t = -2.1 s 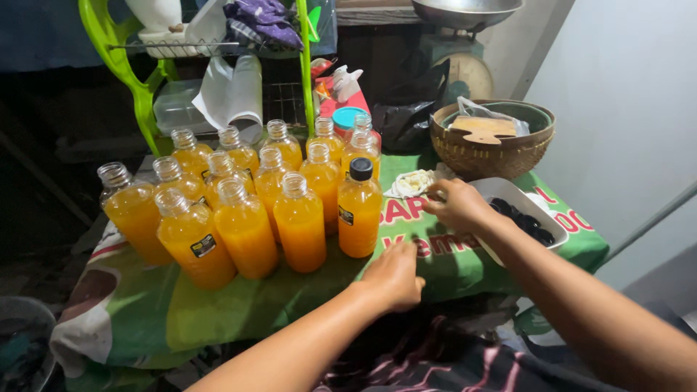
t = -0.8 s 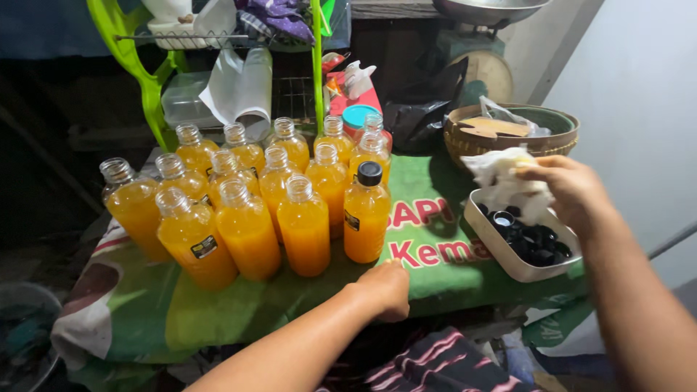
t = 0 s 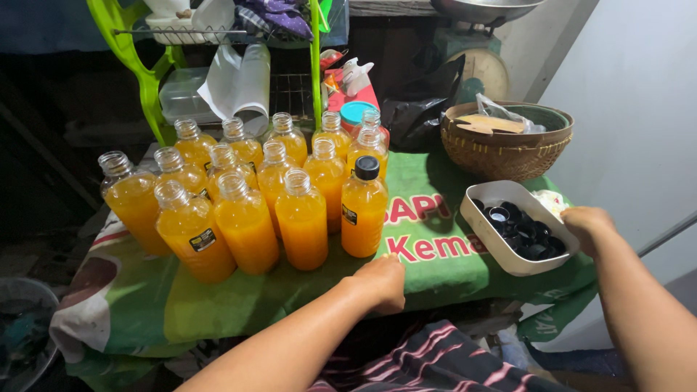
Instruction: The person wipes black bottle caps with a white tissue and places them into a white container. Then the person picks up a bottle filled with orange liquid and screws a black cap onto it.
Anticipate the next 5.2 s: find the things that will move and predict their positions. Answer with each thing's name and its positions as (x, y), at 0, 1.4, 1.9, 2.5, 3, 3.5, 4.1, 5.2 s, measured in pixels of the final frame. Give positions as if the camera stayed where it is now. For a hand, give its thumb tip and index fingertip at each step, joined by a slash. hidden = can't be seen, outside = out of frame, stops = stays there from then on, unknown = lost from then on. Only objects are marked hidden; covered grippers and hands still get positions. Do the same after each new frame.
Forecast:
crumpled white tissue: (550, 204) (567, 216) stops
woven bamboo basket: (506, 143) (506, 143) (505, 139) (514, 137) (508, 135) (510, 139) (526, 138) (528, 135)
small wooden cutting board: (489, 124) (489, 124) (490, 124) (516, 133) (506, 134) (509, 138) (531, 138) (532, 131)
right hand: (562, 215)/(564, 214) (561, 235)/(590, 227) (535, 120)/(512, 136) (555, 153)/(546, 155) (550, 139)/(535, 151) (562, 144)/(547, 155) (557, 158)/(539, 158) (579, 131)/(559, 148)

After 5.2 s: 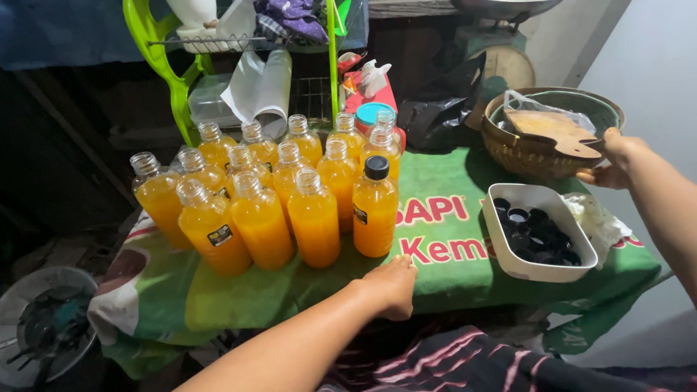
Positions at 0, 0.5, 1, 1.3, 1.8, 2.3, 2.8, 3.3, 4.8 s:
crumpled white tissue: (595, 221) (595, 221) (595, 221) (570, 216) (615, 186) (582, 98) (550, 112) (568, 111) (568, 111)
white container of black caps: (537, 231) (537, 231) (537, 231) (537, 231) (537, 231) (537, 231) (537, 231) (537, 231) (550, 226)
left hand: (403, 303)/(411, 267) (403, 302)/(412, 264) (400, 300)/(409, 263) (399, 301)/(408, 263) (400, 300)/(410, 261) (402, 302)/(410, 265) (400, 302)/(408, 266) (401, 298)/(409, 265) (550, 266)/(528, 220)
right hand: (605, 129)/(583, 147) (549, 226)/(581, 210) (584, 213)/(603, 198) (571, 231)/(570, 214) (626, 195)/(626, 188) (597, 105)/(594, 98) (584, 105)/(594, 85) (591, 226)/(603, 230) (596, 255)/(617, 243)

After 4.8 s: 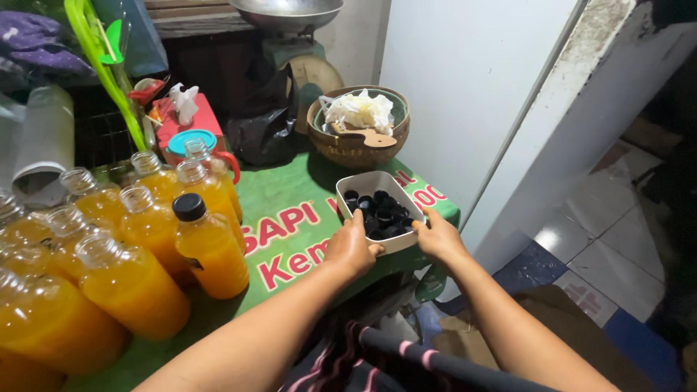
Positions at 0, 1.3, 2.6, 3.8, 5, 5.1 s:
white container of black caps: (379, 210) (386, 198) (384, 204) stops
orange juice bottle with black cap: (210, 250) (210, 250) (210, 250) (199, 257) (267, 223) (267, 219)
left hand: (383, 250)/(357, 214) (374, 254)/(355, 215) (346, 253)/(328, 218) (211, 284)/(149, 274) (262, 258)/(243, 234) (262, 272)/(250, 257)
right hand: (415, 223)/(426, 207) (404, 171)/(412, 164) (415, 118)/(414, 112) (197, 300)/(214, 240) (266, 252)/(280, 211) (264, 251)/(281, 208)

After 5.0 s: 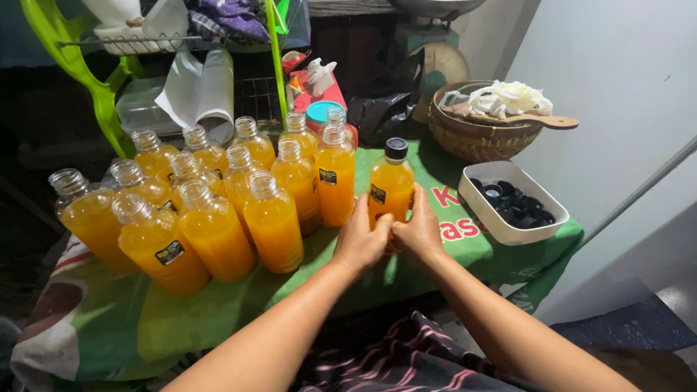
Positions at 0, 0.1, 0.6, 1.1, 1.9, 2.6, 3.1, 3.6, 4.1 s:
orange juice bottle with black cap: (391, 191) (390, 187) (387, 187) (385, 180) (384, 161) (377, 144) stops
left hand: (386, 218)/(371, 194) (378, 232)/(368, 217) (376, 289)/(362, 230) (374, 292)/(363, 230) (374, 291)/(366, 229) (373, 291)/(366, 228) (372, 293)/(364, 229) (373, 293)/(365, 230) (366, 294)/(364, 233)
right hand: (387, 215)/(407, 182) (385, 214)/(408, 179) (378, 215)/(402, 176) (367, 214)/(399, 184) (369, 191)/(394, 166) (370, 179)/(388, 155) (410, 218)/(415, 203) (504, 215)/(504, 206) (488, 186)/(488, 189)

